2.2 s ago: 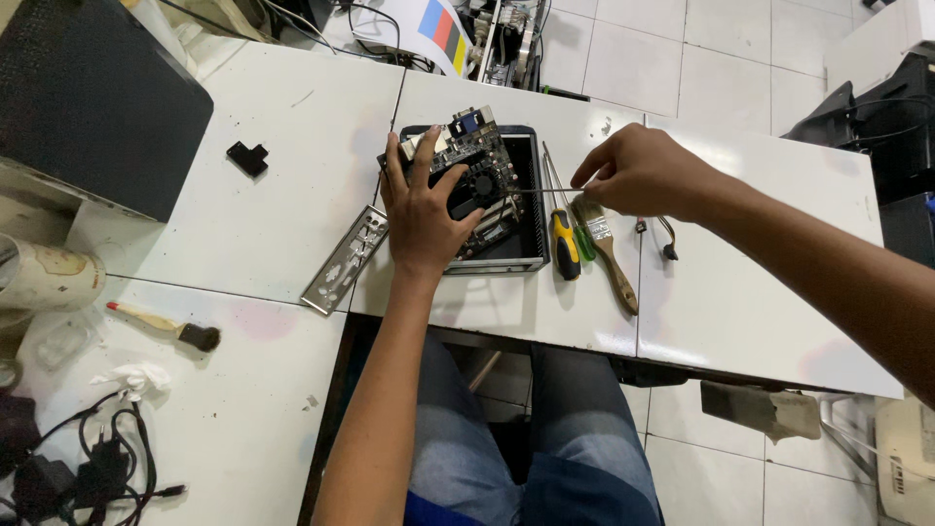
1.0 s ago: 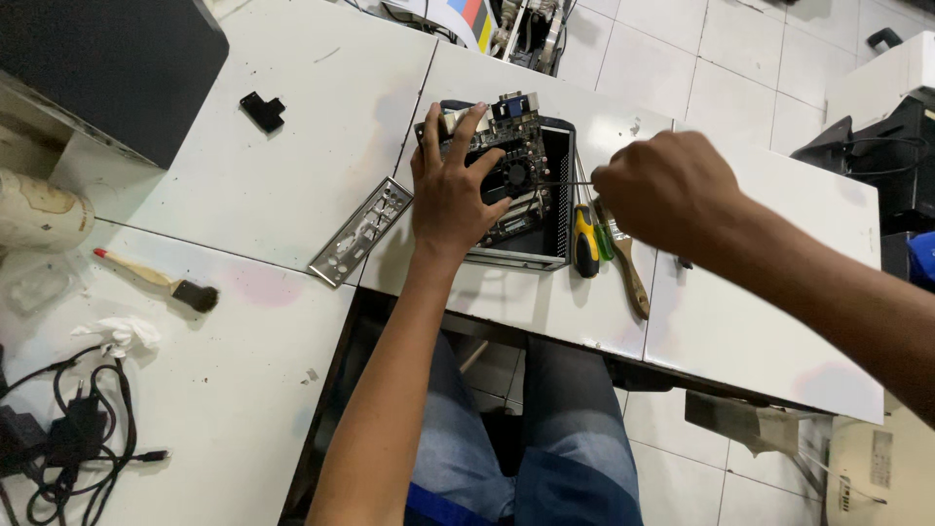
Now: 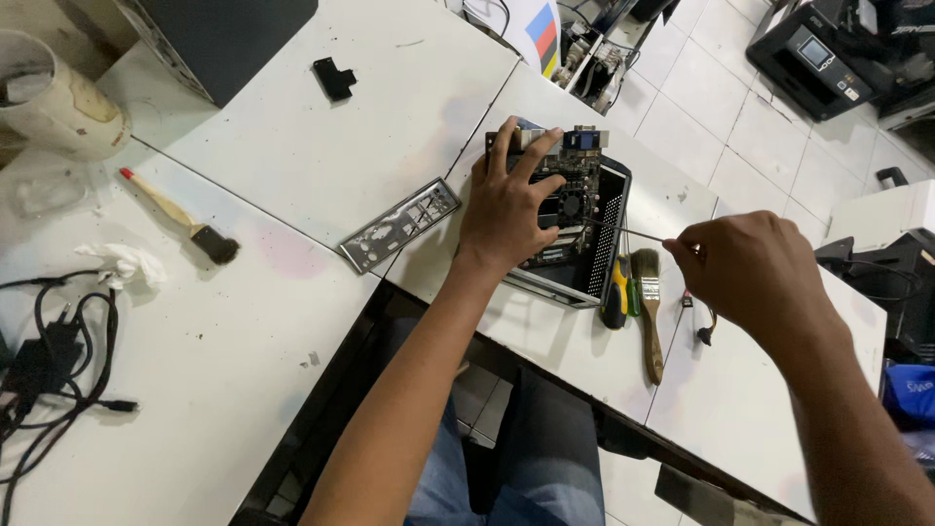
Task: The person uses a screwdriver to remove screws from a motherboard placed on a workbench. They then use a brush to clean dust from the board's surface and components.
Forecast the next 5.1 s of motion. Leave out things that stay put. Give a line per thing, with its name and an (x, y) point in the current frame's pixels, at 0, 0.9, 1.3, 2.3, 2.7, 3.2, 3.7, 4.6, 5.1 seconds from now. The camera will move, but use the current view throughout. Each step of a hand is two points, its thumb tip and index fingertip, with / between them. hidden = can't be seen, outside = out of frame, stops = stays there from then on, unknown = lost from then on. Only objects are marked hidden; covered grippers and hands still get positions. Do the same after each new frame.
small black motherboard with fan: (549, 190) (558, 197) (556, 195) (558, 199) (555, 198) (557, 197) (560, 177) (569, 167) (572, 167)
long thin screwdriver with yellow-black handle: (662, 240) (652, 247) (673, 241) (685, 275) (683, 279) (673, 294) (645, 300) (681, 291) (681, 289)
left hand: (553, 225)/(562, 183) (555, 232)/(568, 191) (555, 233)/(569, 191) (557, 234)/(572, 188) (557, 233)/(572, 188) (560, 233)/(571, 188) (567, 211)/(557, 166) (578, 203)/(562, 160) (579, 204)/(570, 165)
right hand: (675, 244)/(683, 258) (659, 255)/(664, 282) (704, 260)/(678, 248) (705, 304)/(693, 282) (704, 305)/(695, 288) (688, 313)/(680, 303) (669, 327)/(656, 307) (704, 322)/(696, 301) (703, 321)/(694, 302)

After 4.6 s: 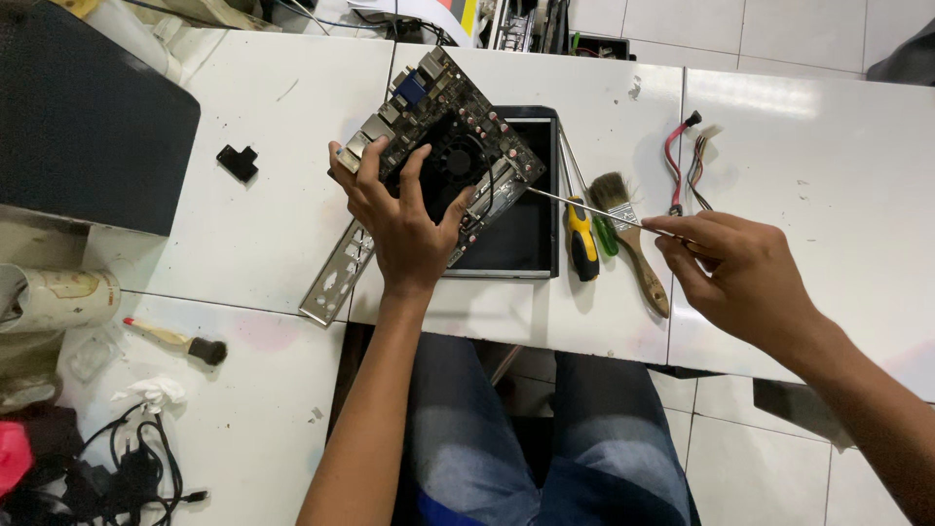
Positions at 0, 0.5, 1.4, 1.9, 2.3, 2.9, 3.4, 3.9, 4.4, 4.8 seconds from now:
small black motherboard with fan: (440, 152) (440, 151) (454, 157) (467, 162) (475, 165) (467, 160) (462, 157) (472, 166) (460, 158) (455, 164)
long thin screwdriver with yellow-black handle: (625, 221) (623, 220) (604, 205) (597, 221) (599, 223) (595, 221) (612, 220) (614, 227) (616, 228) (573, 226)
left hand: (471, 180)/(426, 150) (472, 182)/(434, 152) (482, 198)/(469, 166) (481, 196)/(485, 184) (482, 198)/(493, 187) (479, 194)/(487, 183) (477, 198)/(483, 181) (482, 193)/(489, 187) (482, 203)/(476, 177) (486, 206)/(462, 171)
right hand: (662, 246)/(646, 226) (660, 246)/(643, 228) (633, 236)/(621, 207) (632, 249)/(611, 226) (634, 250)/(609, 227) (631, 248)/(609, 224) (650, 245)/(629, 226) (652, 248)/(633, 230) (651, 246)/(635, 235) (599, 243)/(592, 230)

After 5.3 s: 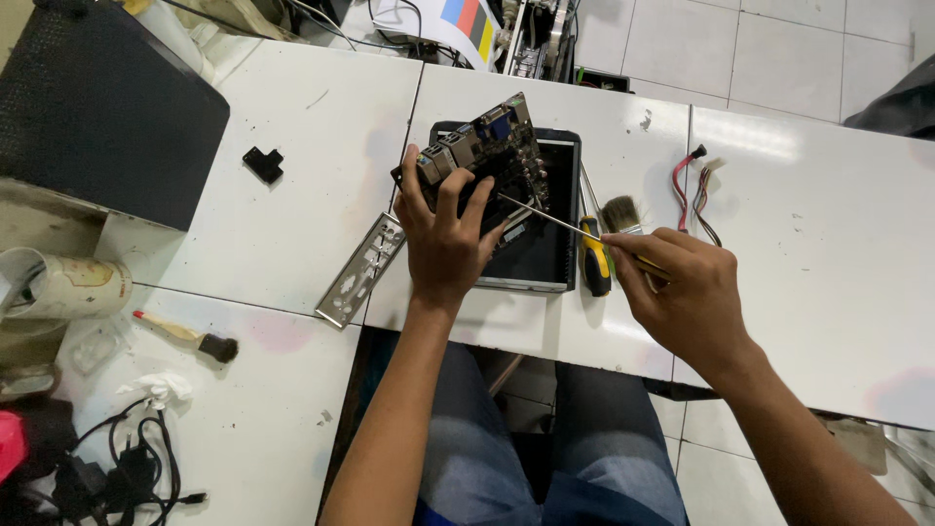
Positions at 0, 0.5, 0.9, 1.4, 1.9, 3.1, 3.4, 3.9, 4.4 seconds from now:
long thin screwdriver with yellow-black handle: (592, 237) (588, 236) (590, 236) (594, 235) (577, 240) (544, 177) (545, 177) (541, 175) (528, 176)
left hand: (500, 219)/(488, 184) (500, 217)/(490, 180) (501, 214)/(489, 178) (500, 215)/(489, 179) (495, 217)/(483, 177) (494, 207)/(469, 170) stops
right hand: (613, 250)/(608, 239) (610, 247)/(605, 236) (607, 249)/(607, 235) (617, 239)/(607, 228) (589, 251)/(588, 250) (593, 175)/(581, 179) (556, 166)/(567, 168) (590, 177)/(589, 179) (541, 159)/(557, 181)

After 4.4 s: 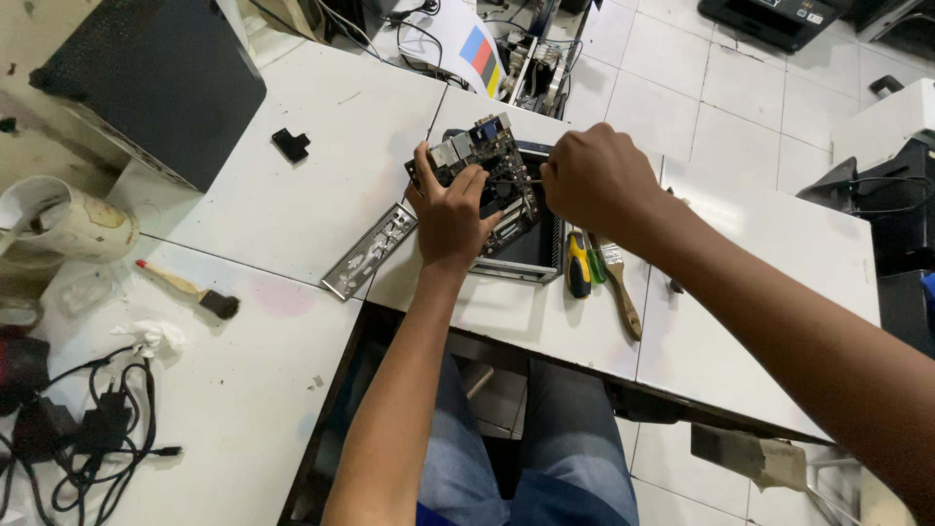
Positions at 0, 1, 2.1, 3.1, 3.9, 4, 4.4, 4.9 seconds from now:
long thin screwdriver with yellow-black handle: (539, 181) (527, 169) stops
right hand: (552, 168)/(562, 189) (543, 170)/(563, 173) (541, 170)/(563, 170) (536, 174)/(563, 171) (539, 172)/(560, 173) (536, 175)/(560, 174) stops

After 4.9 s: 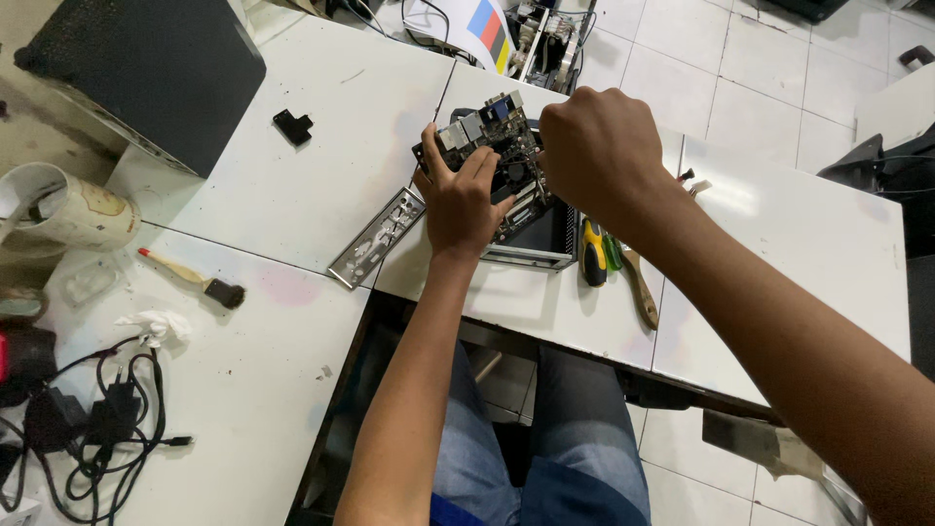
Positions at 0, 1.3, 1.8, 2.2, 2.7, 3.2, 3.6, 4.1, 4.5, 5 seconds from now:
long thin screwdriver with yellow-black handle: (539, 152) (580, 171) (575, 169) (593, 157) (596, 141) (588, 150) (569, 165) (570, 165) (571, 165) (558, 176)
right hand: (546, 157)/(574, 153) (597, 170)/(594, 173) (609, 181)/(597, 176) (604, 162)/(607, 134) (611, 129)/(591, 147) (601, 145)/(600, 151) (573, 164)/(599, 198) (602, 169)/(591, 165) (577, 153)/(571, 152) (589, 185)/(576, 186)

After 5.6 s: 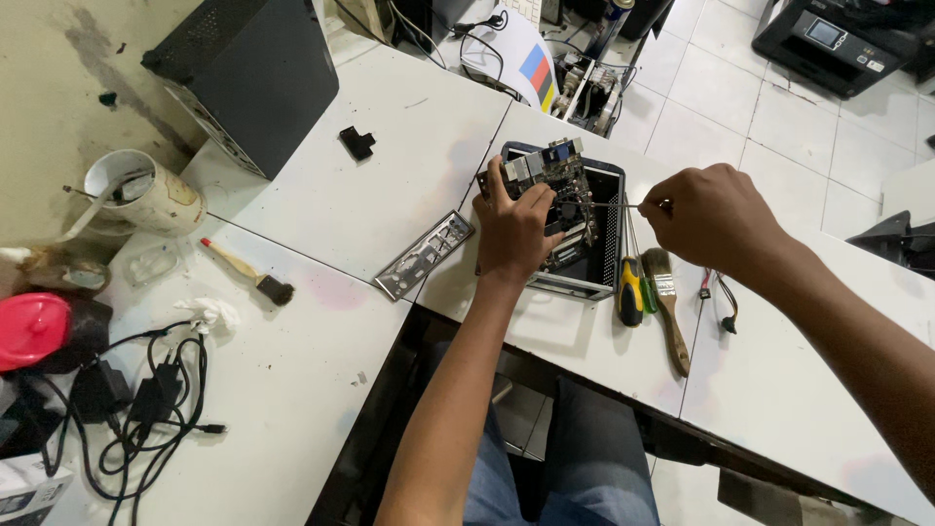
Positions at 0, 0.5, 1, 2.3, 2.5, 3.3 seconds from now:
long thin screwdriver with yellow-black handle: (634, 206) (624, 215) (628, 207) (622, 215) (621, 216) (609, 215)
right hand: (662, 205)/(679, 232) (634, 219)/(637, 221) (649, 199)/(648, 198) (639, 217)/(632, 213) (639, 217)/(635, 214) (636, 231)/(622, 220)

